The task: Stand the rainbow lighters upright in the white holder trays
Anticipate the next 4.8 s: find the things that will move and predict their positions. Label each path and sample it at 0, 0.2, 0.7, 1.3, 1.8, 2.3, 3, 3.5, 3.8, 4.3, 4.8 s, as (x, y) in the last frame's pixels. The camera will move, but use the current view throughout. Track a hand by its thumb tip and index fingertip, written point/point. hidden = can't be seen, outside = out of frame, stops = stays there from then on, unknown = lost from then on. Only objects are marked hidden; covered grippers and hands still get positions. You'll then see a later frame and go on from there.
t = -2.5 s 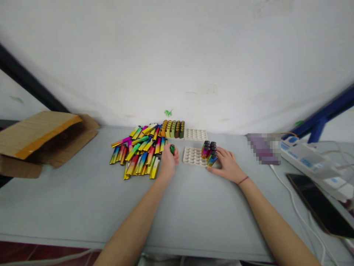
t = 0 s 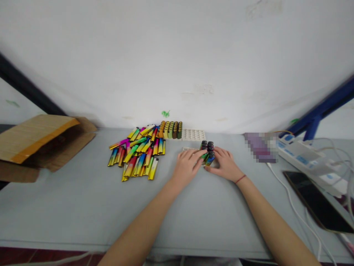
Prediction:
silver and gold lighter: (153, 169) (153, 169) (154, 172) (166, 162) (168, 162) (179, 152) (176, 153) (176, 154) (175, 154) (189, 155) (195, 161)
left hand: (201, 160)/(206, 151) (197, 159)/(203, 149) (159, 159)/(155, 163) (168, 164)/(166, 161) (172, 153)/(174, 156) (177, 139)/(183, 147) (175, 144)/(177, 156) (173, 142)/(177, 156) (172, 144)/(177, 155) (194, 153)/(195, 150) (201, 161)/(203, 155)

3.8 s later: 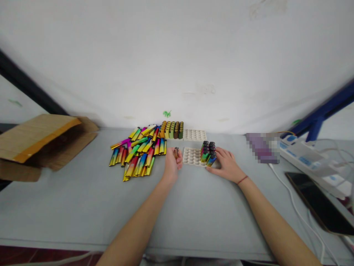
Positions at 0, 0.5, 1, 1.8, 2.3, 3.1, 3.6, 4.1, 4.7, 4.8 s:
silver and gold lighter: (176, 154) (191, 155) (198, 161) (204, 159) stops
green and gold lighter: (132, 153) (132, 153) (132, 153) (132, 153) (137, 147) (144, 137) (172, 152) (174, 154) stops
left hand: (173, 144)/(179, 155) (196, 153)/(197, 150) (202, 161)/(205, 155) (182, 147)/(186, 142) unknown

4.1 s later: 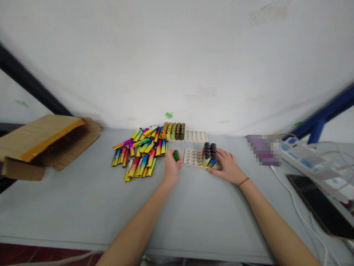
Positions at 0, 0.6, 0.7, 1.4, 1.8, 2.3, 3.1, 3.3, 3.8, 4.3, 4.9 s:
green and gold lighter: (176, 155) (177, 156) (178, 156) (178, 154) (184, 147) (196, 147) stops
red and gold lighter: (152, 158) (152, 158) (152, 158) (152, 158) (152, 158) (152, 158) (152, 158) (151, 158) (149, 157) (159, 142) (174, 148)
left hand: (173, 148)/(177, 158) (174, 150)/(179, 159) (174, 151)/(179, 159) (173, 145)/(181, 154) (187, 145)/(187, 142) (195, 145)/(196, 141) (193, 148)/(195, 142) (164, 144)/(163, 143) (155, 153)/(151, 154) (154, 139)/(159, 143) (172, 138)/(178, 149)

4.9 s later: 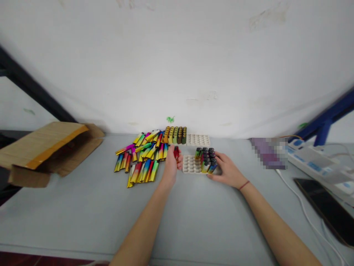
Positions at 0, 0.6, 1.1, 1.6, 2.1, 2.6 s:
red and gold lighter: (176, 153) (181, 153) (179, 157) (176, 156) (175, 156) (186, 153)
left hand: (174, 142)/(180, 153) (177, 142)/(185, 152) (177, 149)/(180, 161) (172, 145)/(178, 159) (171, 148)/(177, 158) (189, 152)/(189, 150)

